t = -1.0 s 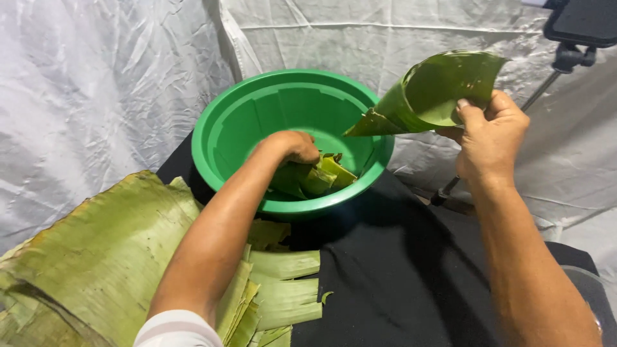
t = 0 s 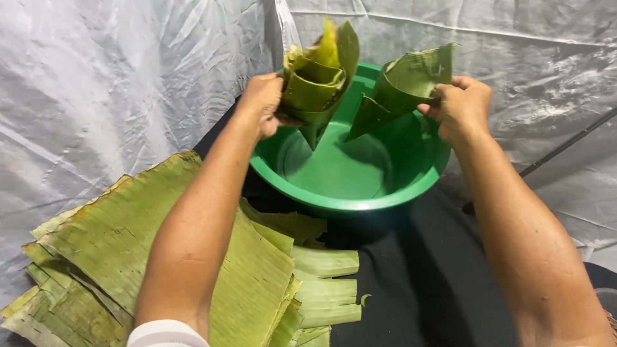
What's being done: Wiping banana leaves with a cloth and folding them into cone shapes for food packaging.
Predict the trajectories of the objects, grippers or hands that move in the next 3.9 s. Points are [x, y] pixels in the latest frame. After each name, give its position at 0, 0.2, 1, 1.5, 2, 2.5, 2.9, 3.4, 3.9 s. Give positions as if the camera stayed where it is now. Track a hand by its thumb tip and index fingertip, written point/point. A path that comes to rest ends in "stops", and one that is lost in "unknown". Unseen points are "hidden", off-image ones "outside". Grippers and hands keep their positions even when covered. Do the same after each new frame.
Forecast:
single banana leaf cone: [403, 90] [391, 88] [391, 99] stops
stack of nested banana leaf cones: [316, 92] [330, 89] [353, 97] [355, 94] [361, 84] [366, 80] [359, 76] [351, 77] [338, 85]
yellow-tipped banana leaf cone: hidden hidden hidden [361, 69] [376, 35] [515, 19] [467, 85] [405, 91] [398, 99]
left hand: [291, 81]/[294, 70] [303, 74]/[299, 70] [342, 79]/[350, 75] [372, 114]/[348, 46] [354, 115]/[329, 40] [353, 110]/[355, 52] [351, 96]/[344, 60] [349, 90]/[333, 37] [335, 111]/[309, 53]
right hand: [438, 89]/[442, 79] [427, 80]/[431, 76] [387, 88]/[386, 32] [379, 89]/[375, 64] [401, 54]/[399, 29] [568, 39]/outside [527, 74]/[533, 52] [425, 88]/[441, 52] [409, 107]/[440, 69]

